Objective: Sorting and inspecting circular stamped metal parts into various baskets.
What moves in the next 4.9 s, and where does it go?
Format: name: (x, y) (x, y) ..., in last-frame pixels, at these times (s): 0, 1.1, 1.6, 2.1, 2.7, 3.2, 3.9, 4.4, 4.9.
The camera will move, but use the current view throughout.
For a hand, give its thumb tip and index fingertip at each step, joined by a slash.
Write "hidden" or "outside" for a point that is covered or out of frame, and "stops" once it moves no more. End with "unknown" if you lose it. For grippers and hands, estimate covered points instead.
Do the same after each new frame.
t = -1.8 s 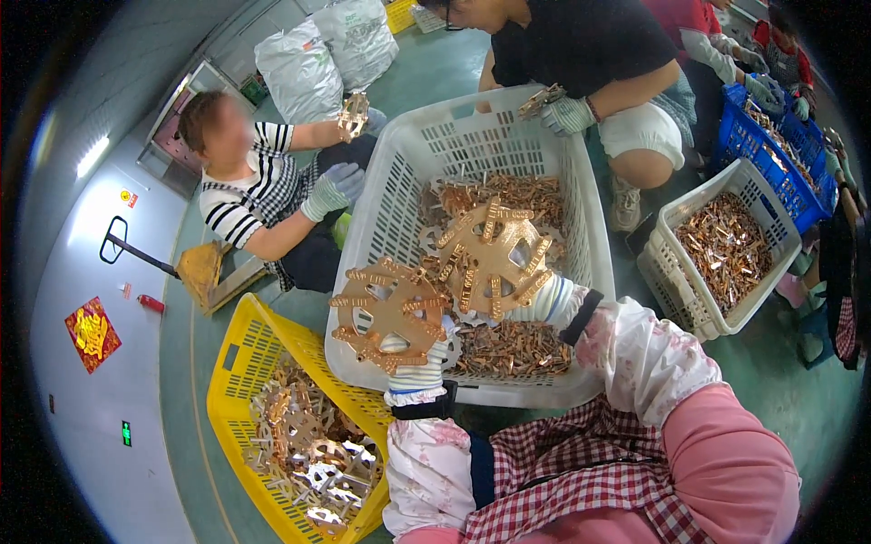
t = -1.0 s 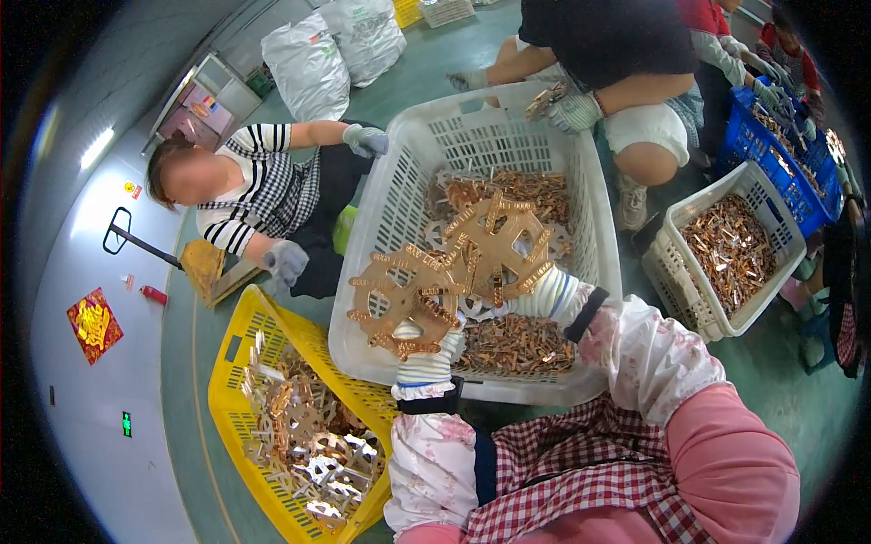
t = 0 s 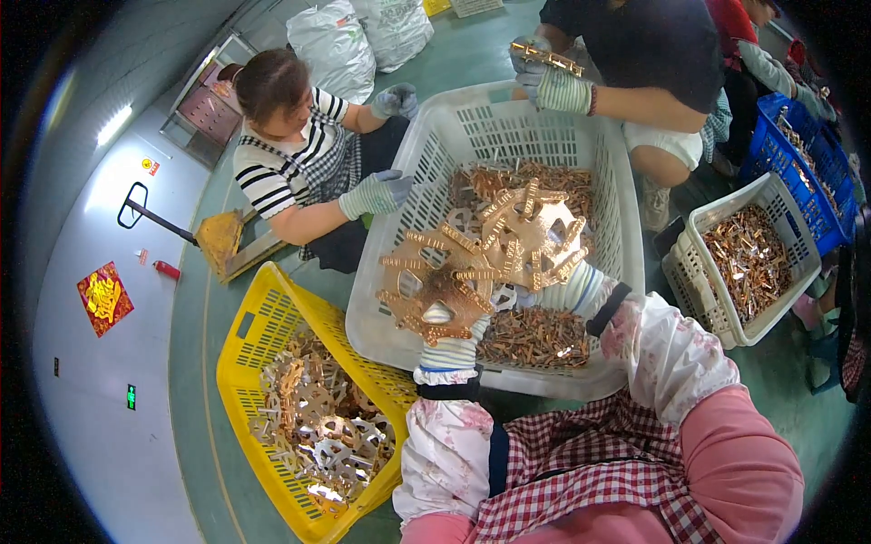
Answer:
copper stamped disc with lettered tabs: (437, 283) (428, 298) (426, 292) (429, 282) (423, 286) (432, 302) (453, 280) (479, 250) (517, 244)
left hand: (421, 247)/(445, 218) (429, 303)/(454, 284) (423, 290)/(450, 262) (459, 287)/(452, 266) (449, 279)/(426, 261) (431, 279)/(462, 263) (429, 266)/(465, 242) (442, 261)/(465, 241) (476, 246)/(512, 232)

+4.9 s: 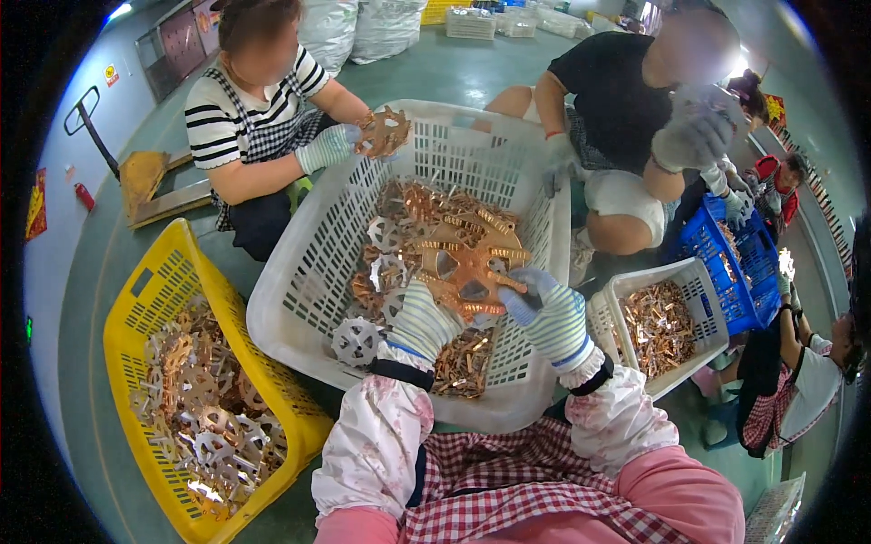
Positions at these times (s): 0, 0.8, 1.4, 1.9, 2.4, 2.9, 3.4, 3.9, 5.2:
copper stamped disc with lettered tabs: (471, 265) (477, 266) (475, 263) (437, 293) (455, 308) (444, 320) (430, 313) (357, 295) (371, 298)
left hand: (427, 256)/(465, 253) (434, 253)/(472, 256) (426, 254)/(465, 250) (412, 274)/(445, 259) (434, 284)/(447, 267) (419, 303)/(443, 284) (402, 296)/(434, 282) (319, 280)/(366, 259) (337, 280)/(384, 260)
right hand: (505, 295)/(516, 276) (507, 293)/(519, 276) (506, 297)/(515, 279) (495, 298)/(498, 291) (491, 289)/(492, 257) (472, 297)/(479, 286) (458, 286)/(464, 277) (468, 263)/(471, 260) (471, 251)/(459, 256)

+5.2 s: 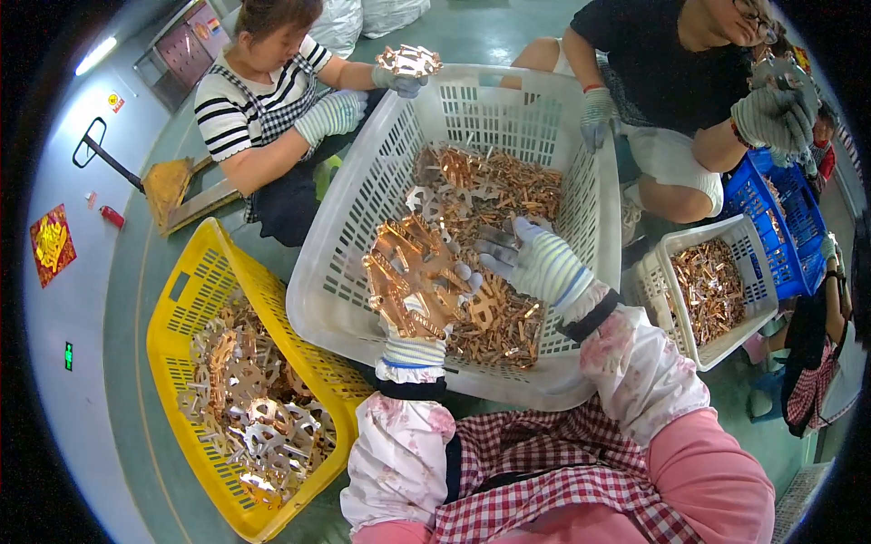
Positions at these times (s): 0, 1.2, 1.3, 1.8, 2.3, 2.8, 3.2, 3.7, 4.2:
copper stamped disc with lettered tabs: (414, 276) (348, 295) (349, 299) (364, 297) (407, 275) (434, 281) (432, 282) (435, 277) (436, 274)
left hand: (375, 262)/(424, 235) (317, 305)/(344, 268) (318, 307)/(346, 270) (333, 306)/(364, 266) (392, 261)/(428, 240) (421, 280)/(450, 252) (428, 280)/(446, 250) (423, 275)/(463, 255) (397, 270)/(458, 254)
right hand: (516, 217)/(504, 223) (382, 241)/(386, 252) (376, 242)/(382, 253) (365, 186)/(354, 184) (445, 222)/(429, 215) (487, 259)/(473, 241) (488, 267)/(472, 249) (490, 263)/(476, 245) (489, 263)/(477, 244)

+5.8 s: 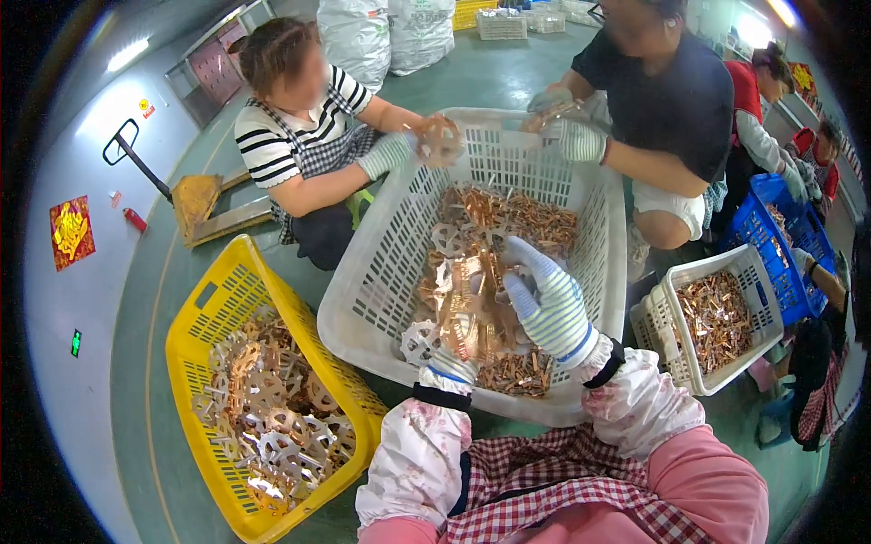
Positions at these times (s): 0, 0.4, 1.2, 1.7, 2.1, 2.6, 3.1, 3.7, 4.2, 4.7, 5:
copper stamped disc with lettered tabs: (475, 302) (487, 328) (369, 304) (335, 335) (331, 332) (432, 288) (446, 287) (447, 289) (450, 286) (467, 288) (484, 301)
left hand: (459, 322)/(469, 306) (487, 305)/(488, 291) (351, 301)/(378, 279) (325, 312)/(350, 281) (324, 320)/(348, 286) (446, 292)/(454, 266) (471, 299)/(473, 280) (436, 280)/(471, 280) (424, 284)/(469, 280) (468, 285)/(472, 257) (443, 303)/(456, 284)
right hand: (515, 281)/(512, 251) (514, 286)/(524, 273) (496, 290)/(492, 294) (395, 258)/(393, 258) (382, 242)/(378, 231) (480, 257)/(467, 243) (494, 278)/(488, 257) (492, 274)/(490, 256) (496, 277)/(492, 261) (500, 269)/(505, 243) (504, 269)/(510, 261)

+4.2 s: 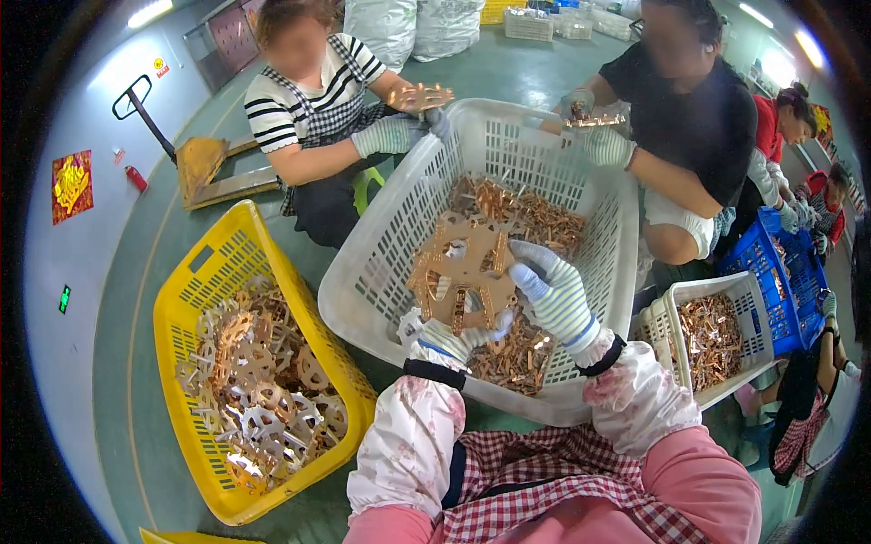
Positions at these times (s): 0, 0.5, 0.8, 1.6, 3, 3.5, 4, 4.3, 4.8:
copper stamped disc with lettered tabs: (464, 273) (480, 277) (494, 292) (494, 293) (482, 288) (490, 299) (481, 316) (480, 312) (471, 298)
left hand: (438, 268)/(481, 269) (480, 275)/(486, 247) (449, 291)/(464, 273) (478, 295)/(492, 284) (484, 303)/(483, 285) (483, 296)/(488, 272) (470, 325)/(459, 301) (470, 307)/(459, 284) (459, 310)/(450, 285)
right hand: (513, 269)/(509, 253) (519, 261)/(525, 236) (520, 262)/(526, 255) (522, 257)/(520, 251) (515, 266)/(523, 239) (495, 291)/(505, 266) (497, 296)/(506, 272) (505, 297)/(512, 280) (512, 272)/(525, 251)

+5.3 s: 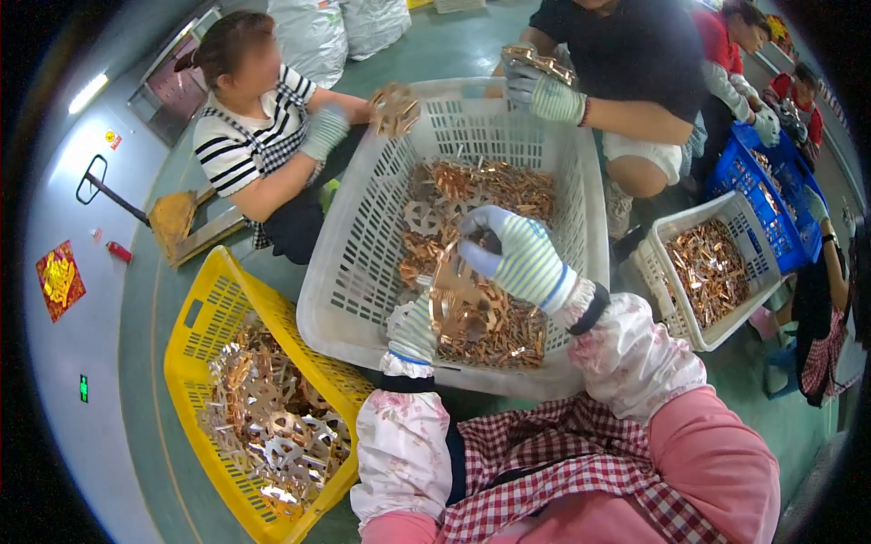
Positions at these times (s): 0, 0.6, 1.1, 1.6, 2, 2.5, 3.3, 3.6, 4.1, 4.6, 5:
copper stamped disc with lettered tabs: (456, 292) (412, 277) (450, 285) (450, 290) (426, 265) (270, 405) hidden hidden hidden hidden hidden
left hand: (435, 303)/(421, 280) (416, 280)/(430, 263) (423, 274)/(450, 267) (454, 269)/(458, 262) (431, 274)/(431, 261) (264, 323)/(292, 273) (670, 419)/(671, 391) (672, 401)/(668, 384) (672, 377)/(670, 364) (698, 410)/(697, 401) (649, 460)/(642, 425)
right hand: (464, 252)/(466, 234) (470, 247)/(484, 243) (458, 260)/(457, 234) (460, 277)/(456, 250) (470, 282)/(482, 272) (468, 256)/(464, 239) (515, 298)/(516, 295) (405, 423)/(409, 419) (397, 420)/(401, 416) (497, 279)/(499, 279) (548, 134)/(542, 132)

